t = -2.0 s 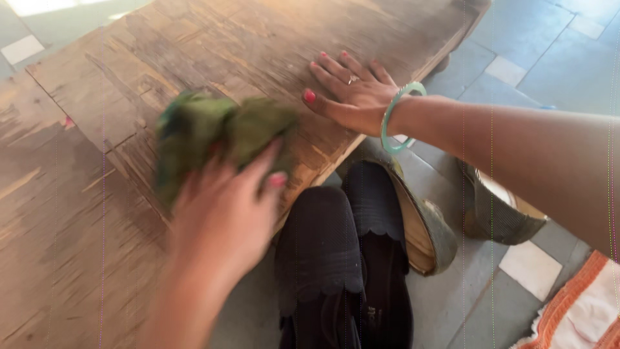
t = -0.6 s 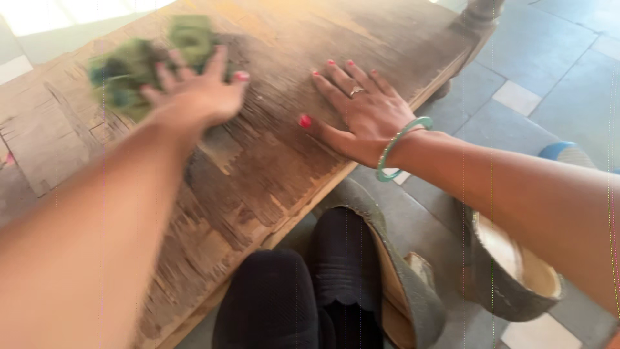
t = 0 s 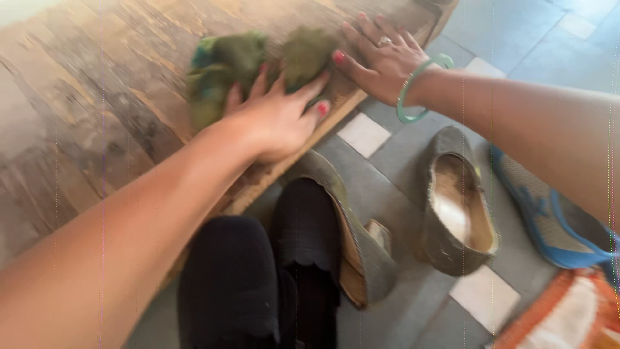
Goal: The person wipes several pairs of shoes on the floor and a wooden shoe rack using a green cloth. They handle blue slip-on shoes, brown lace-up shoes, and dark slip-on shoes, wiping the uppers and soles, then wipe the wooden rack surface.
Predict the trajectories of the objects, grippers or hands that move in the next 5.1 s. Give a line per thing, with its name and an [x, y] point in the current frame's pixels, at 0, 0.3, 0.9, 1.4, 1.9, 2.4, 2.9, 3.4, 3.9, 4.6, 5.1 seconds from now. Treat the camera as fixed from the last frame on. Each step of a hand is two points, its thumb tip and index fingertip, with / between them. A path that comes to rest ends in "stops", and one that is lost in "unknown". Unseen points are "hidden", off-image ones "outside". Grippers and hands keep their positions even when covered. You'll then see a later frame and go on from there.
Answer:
green cloth: [252, 70] [256, 21] [297, 80] [235, 8] [273, 51] [203, 25] [197, 33] [184, 78] [126, 39] [131, 70] [110, 23]
left hand: [321, 104]/[320, 70] [340, 37]/[332, 7] [366, 112]/[354, 78] [332, 11]/[317, 8] [332, 72]/[320, 41] [269, 48]/[258, 17] [262, 61]/[249, 25] [243, 107]/[235, 67] [207, 48]/[186, 17] [210, 89]/[196, 51] [196, 40]/[177, 7]
right hand: [338, 62]/[349, 23] [352, 65]/[351, 33] [347, 63]/[353, 34] [345, 67]/[354, 34] [338, 68]/[345, 39] [270, 92]/[286, 46] [267, 104]/[278, 50] [232, 101]/[257, 60] [205, 77]/[220, 41] [212, 79]/[227, 42] [202, 82]/[222, 41]

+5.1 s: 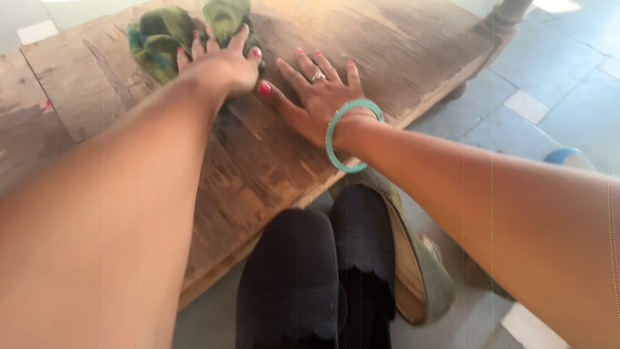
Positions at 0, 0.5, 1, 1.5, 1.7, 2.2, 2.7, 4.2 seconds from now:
green cloth: [184, 37] [197, 109] [156, 24] [198, 93] [197, 107] [163, 42] [205, 101] [302, 97]
left hand: [258, 56]/[243, 25] [269, 131]/[257, 93] [232, 32]/[214, 8] [270, 113]/[255, 76] [271, 131]/[258, 92] [240, 42]/[225, 19] [280, 128]/[266, 89] [363, 145]/[363, 97]
right hand: [266, 97]/[284, 59] [278, 92]/[291, 55] [269, 95]/[291, 55] [271, 95]/[289, 55] [277, 94]/[290, 53] [271, 95]/[291, 58] [282, 90]/[297, 52] [390, 72]/[369, 46]

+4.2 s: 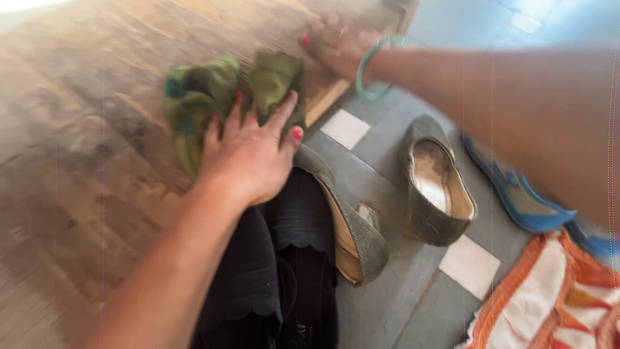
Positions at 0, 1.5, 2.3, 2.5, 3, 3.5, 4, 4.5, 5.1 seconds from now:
green cloth: [231, 99] [185, 147] [57, 89] [72, 81] [78, 145] [162, 85] [108, 141] [70, 145] [206, 66]
left hand: [297, 132]/[290, 89] [193, 122]/[198, 122] [23, 221]/outside [22, 220]/outside [18, 222]/outside [20, 222]/outside [37, 208]/outside [19, 191]/outside outside
right hand: [318, 64]/[294, 43] [270, 95]/[280, 72] [75, 204]/[39, 131] [60, 184]/[58, 117] [75, 186]/[75, 108] [188, 105]/[211, 76] [135, 156]/[125, 100] [96, 167]/[93, 105] [202, 77]/[224, 58]

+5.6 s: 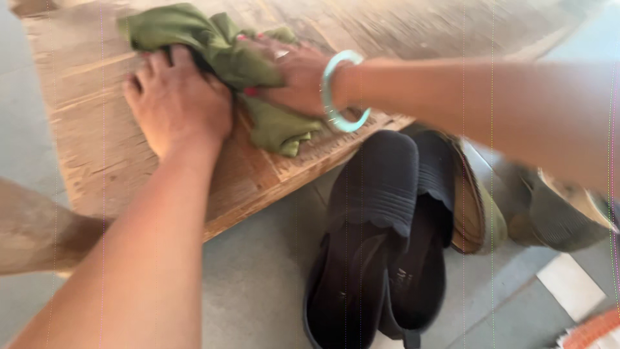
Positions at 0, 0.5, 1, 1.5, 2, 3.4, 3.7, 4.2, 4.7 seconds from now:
green cloth: [237, 68] [388, 39] [274, 57] [246, 36] [273, 85] [265, 66] [264, 64] [259, 57] [292, 95]
left hand: [206, 73]/[180, 56] [212, 65]/[192, 47] [215, 70]/[194, 49] [208, 67]/[184, 46] [216, 69]/[188, 45] [222, 67]/[196, 42] [220, 60]/[192, 36] [219, 61]/[196, 36] [221, 61]/[200, 35]
right hand: [264, 89]/[253, 39] [381, 57]/[396, 40] [287, 83]/[284, 38] [257, 67]/[259, 17] [287, 121]/[273, 64] [276, 104]/[276, 52] [280, 109]/[280, 56] [268, 95]/[275, 47] [302, 135]/[298, 92]

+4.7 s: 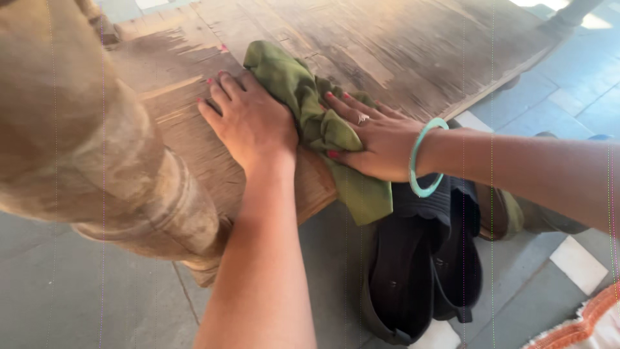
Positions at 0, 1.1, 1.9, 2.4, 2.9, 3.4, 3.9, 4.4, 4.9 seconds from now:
green cloth: [318, 118] [284, 85] [304, 120] [260, 78] [309, 131] [272, 72] [319, 101] [321, 104] [295, 71]
left hand: [254, 92]/[233, 71] [269, 106]/[252, 84] [259, 109]/[234, 99] [261, 96]/[228, 92] [257, 102]/[215, 82] [262, 101]/[236, 93] [269, 105]/[239, 84] [266, 105]/[238, 89] [275, 107]/[244, 89]
right hand: [330, 152]/[320, 114] [298, 120]/[286, 78] [323, 165]/[306, 119] [270, 110]/[264, 79] [325, 176]/[306, 135] [290, 93]/[288, 69] [342, 137]/[332, 106] [338, 128]/[338, 80] [300, 85]/[299, 74]

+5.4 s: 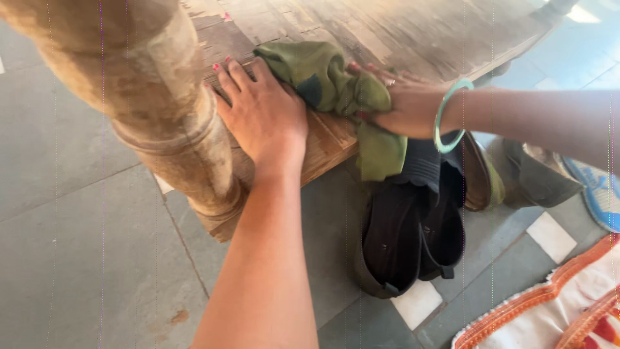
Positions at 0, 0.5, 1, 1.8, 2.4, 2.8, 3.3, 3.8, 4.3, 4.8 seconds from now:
green cloth: [341, 92] [323, 57] [344, 93] [307, 57] [361, 86] [335, 36] [359, 93] [328, 40] [344, 82] [394, 52]
left hand: [277, 82]/[253, 65] [288, 86]/[260, 65] [283, 85]/[260, 65] [291, 88]/[264, 66] [285, 84]/[263, 63] [284, 85]/[256, 59] [287, 76]/[263, 54] [288, 78]/[262, 56] [290, 81]/[260, 52] [292, 80]/[264, 55]
right hand: [366, 120]/[348, 89] [345, 67]/[345, 60] [375, 126]/[351, 89] [330, 82]/[327, 40] [391, 111]/[374, 93] [355, 56]/[354, 36] [384, 122]/[373, 89] [360, 76]/[362, 73] [369, 102]/[361, 78] [412, 108]/[404, 98]

